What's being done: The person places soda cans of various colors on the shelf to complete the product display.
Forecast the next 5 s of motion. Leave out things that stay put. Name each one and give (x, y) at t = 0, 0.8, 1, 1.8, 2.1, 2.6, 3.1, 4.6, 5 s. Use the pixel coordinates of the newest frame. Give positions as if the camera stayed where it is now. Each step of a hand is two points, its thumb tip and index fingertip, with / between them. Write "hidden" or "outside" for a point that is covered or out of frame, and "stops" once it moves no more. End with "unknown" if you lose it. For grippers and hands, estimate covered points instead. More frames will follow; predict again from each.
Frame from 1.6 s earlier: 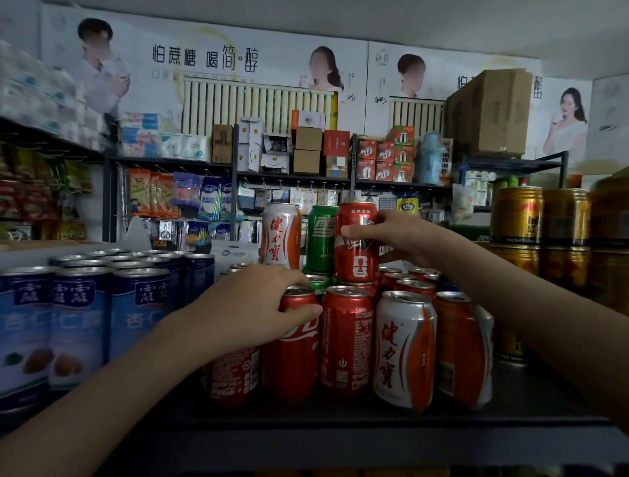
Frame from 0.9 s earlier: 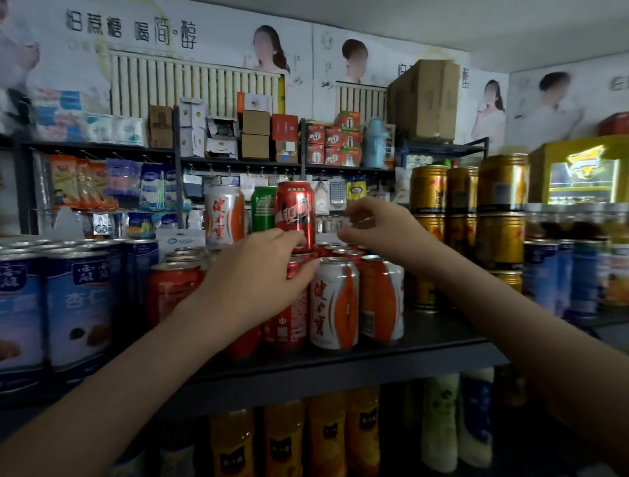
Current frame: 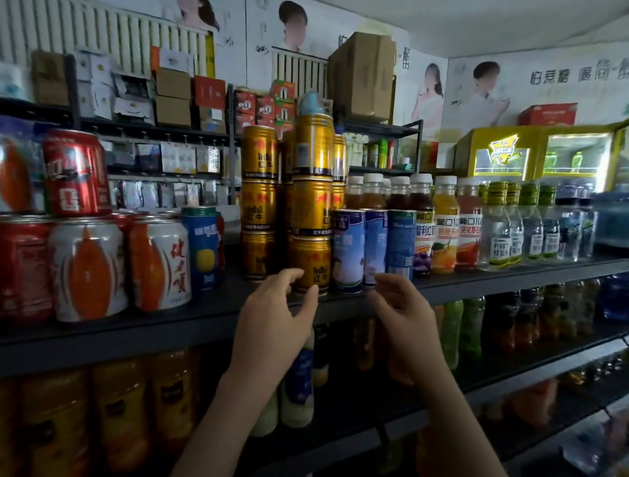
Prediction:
blue almond milk can: (347, 250) (347, 250) (351, 245) (346, 254) (340, 266) (286, 346) outside hidden outside
blue almond milk can: (374, 246) (374, 246) (374, 246) (377, 244) (391, 241) (403, 325) outside hidden outside
left hand: (319, 285)/(307, 265) (358, 287)/(341, 262) (366, 281)/(340, 259) (378, 267)/(351, 248) (372, 277)/(346, 258) (332, 352)/(294, 333) outside unknown
right hand: (368, 290)/(373, 274) (354, 230)/(357, 196) (349, 231)/(353, 207) (366, 243)/(378, 208) (367, 249)/(395, 209) (384, 328)/(383, 291) outside unknown

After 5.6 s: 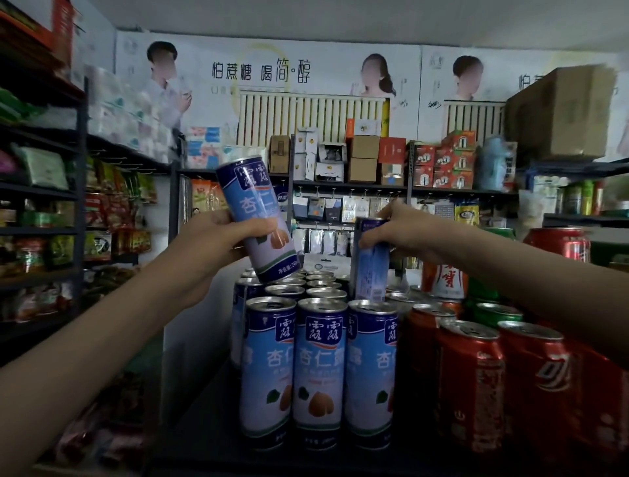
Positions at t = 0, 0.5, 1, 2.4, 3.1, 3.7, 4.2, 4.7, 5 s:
blue almond milk can: (258, 219) (274, 235) (299, 238) hidden hidden hidden hidden hidden hidden
blue almond milk can: (370, 262) (353, 283) (351, 291) (379, 290) (375, 295) hidden hidden hidden hidden
blue almond milk can: (241, 317) (241, 317) (241, 317) (241, 317) (241, 317) (226, 316) (204, 236) (398, 256) (460, 261)
left hand: (273, 226)/(274, 219) (288, 243)/(289, 233) (310, 245)/(310, 233) (297, 267)/(305, 257) (250, 271)/(258, 250) (241, 296)/(219, 277) (235, 197)/(183, 160) (412, 208)/(377, 142) (392, 286)/(388, 271)
right hand: (359, 247)/(370, 226) (349, 296)/(346, 271) (351, 300)/(344, 275) (368, 284)/(369, 276) (363, 270)/(360, 256) (317, 243)/(312, 228) (247, 234)/(268, 168) (368, 237)/(381, 183) (438, 243)/(457, 172)

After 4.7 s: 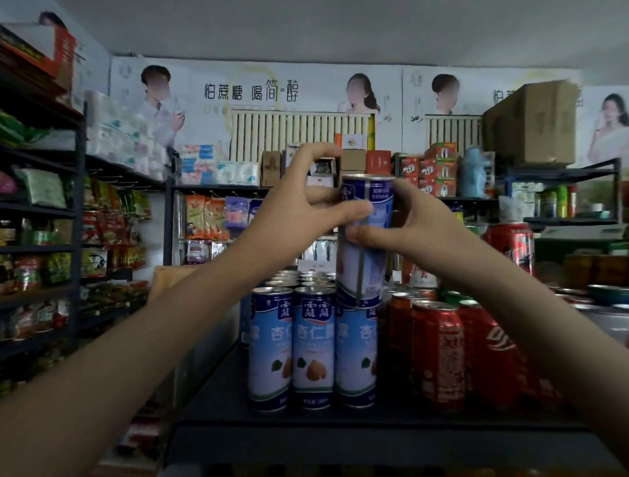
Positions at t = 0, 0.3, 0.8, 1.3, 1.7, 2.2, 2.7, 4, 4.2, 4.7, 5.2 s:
blue almond milk can: (364, 239) (415, 245) (414, 255) (403, 245) (392, 235) (364, 235) (330, 240) (321, 280) (319, 282) hidden hidden
blue can with green rim: hidden hidden hidden hidden (322, 274) (291, 210) (213, 229) (236, 324) (236, 322) (243, 320) (236, 320)
left hand: (372, 204)/(347, 158) (364, 265)/(364, 258) (343, 277)/(316, 285) (336, 287)/(314, 285) (336, 265)/(317, 259) (290, 167)/(284, 164) (209, 182)/(206, 175) (257, 283)/(252, 275) (260, 283)/(254, 274) (256, 319)/(249, 307) (241, 317)/(227, 301)
right hand: (344, 228)/(353, 188) (398, 232)/(412, 178) (403, 240)/(405, 206) (391, 233)/(393, 214) (383, 223)/(386, 207) (356, 225)/(360, 210) (323, 232)/(329, 206) (321, 288)/(329, 277) (324, 289)/(329, 280) (314, 250)/(314, 250) (283, 277)/(286, 258)

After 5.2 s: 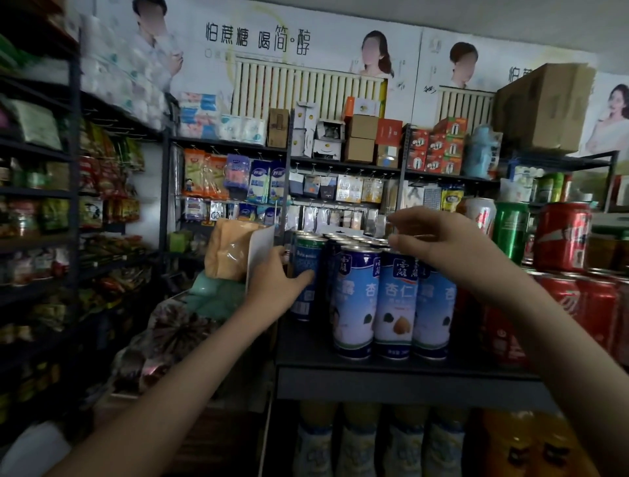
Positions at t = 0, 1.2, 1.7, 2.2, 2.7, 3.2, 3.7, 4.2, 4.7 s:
left hand: (312, 274)/(295, 257) outside outside outside outside outside outside outside outside
right hand: (386, 236)/(382, 218) outside outside outside outside outside outside outside outside

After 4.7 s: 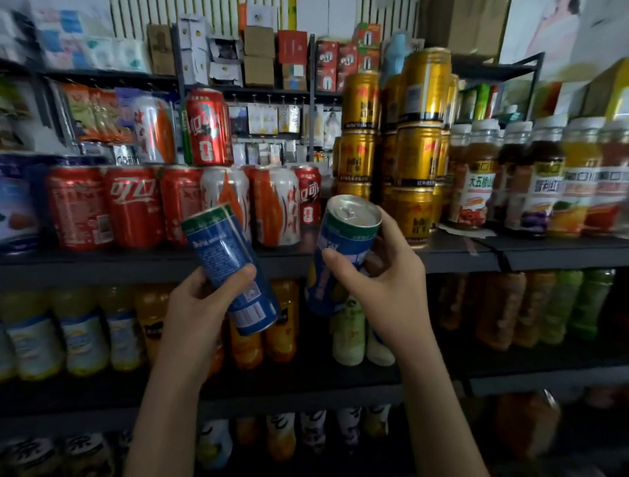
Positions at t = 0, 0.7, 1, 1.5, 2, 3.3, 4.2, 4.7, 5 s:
blue can with green rim: (231, 269) (77, 432) outside outside outside outside outside stops
blue can with green rim: (340, 255) (178, 425) (40, 448) outside outside outside hidden hidden hidden
left hand: (253, 269)/(247, 250) (110, 417)/(99, 392) outside outside outside outside outside outside (37, 219)/(16, 161)
right hand: (326, 251)/(351, 203) (143, 415)/(164, 363) outside/(27, 379) outside outside outside outside (69, 183)/(77, 147) (114, 211)/(118, 173)

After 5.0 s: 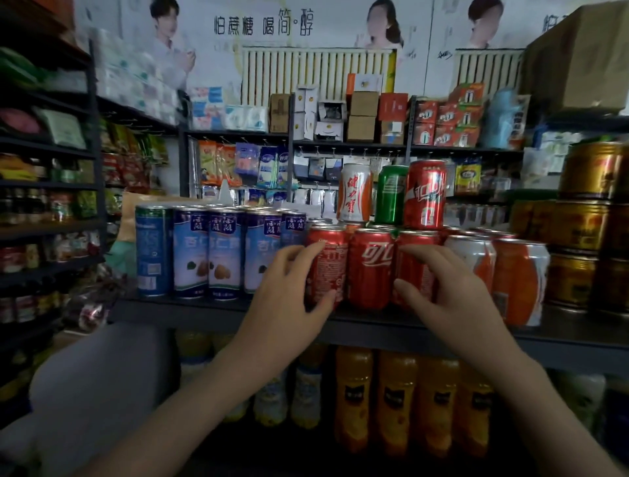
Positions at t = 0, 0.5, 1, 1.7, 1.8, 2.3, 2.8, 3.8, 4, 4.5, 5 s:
red cola can: (327, 264) (327, 264) (324, 260) (359, 309) (366, 309) (455, 291) outside (591, 288) (575, 283) (539, 276) (535, 275)
white and orange soda can: (519, 281) (519, 281) (519, 281) (519, 281) (519, 281) (519, 281) (519, 281) (556, 272) (557, 276) (497, 279) (452, 295)
left hand: (340, 285)/(328, 232) (350, 282)/(298, 247) (344, 276)/(309, 255) (370, 334)/(365, 289) (374, 336)/(370, 288) (481, 329)/(456, 264) (529, 277)/(515, 234) (578, 296)/(573, 266) (581, 300)/(564, 268) (523, 278)/(472, 233) (465, 279)/(441, 252)
right hand: (395, 281)/(398, 244) (391, 309)/(406, 279) (374, 311)/(388, 283) (358, 312)/(359, 287) (361, 314)/(364, 287) (447, 302)/(455, 258) outside (582, 279)/(586, 262) (562, 278)/(568, 262) (533, 270)/(536, 257) (533, 263)/(563, 240)

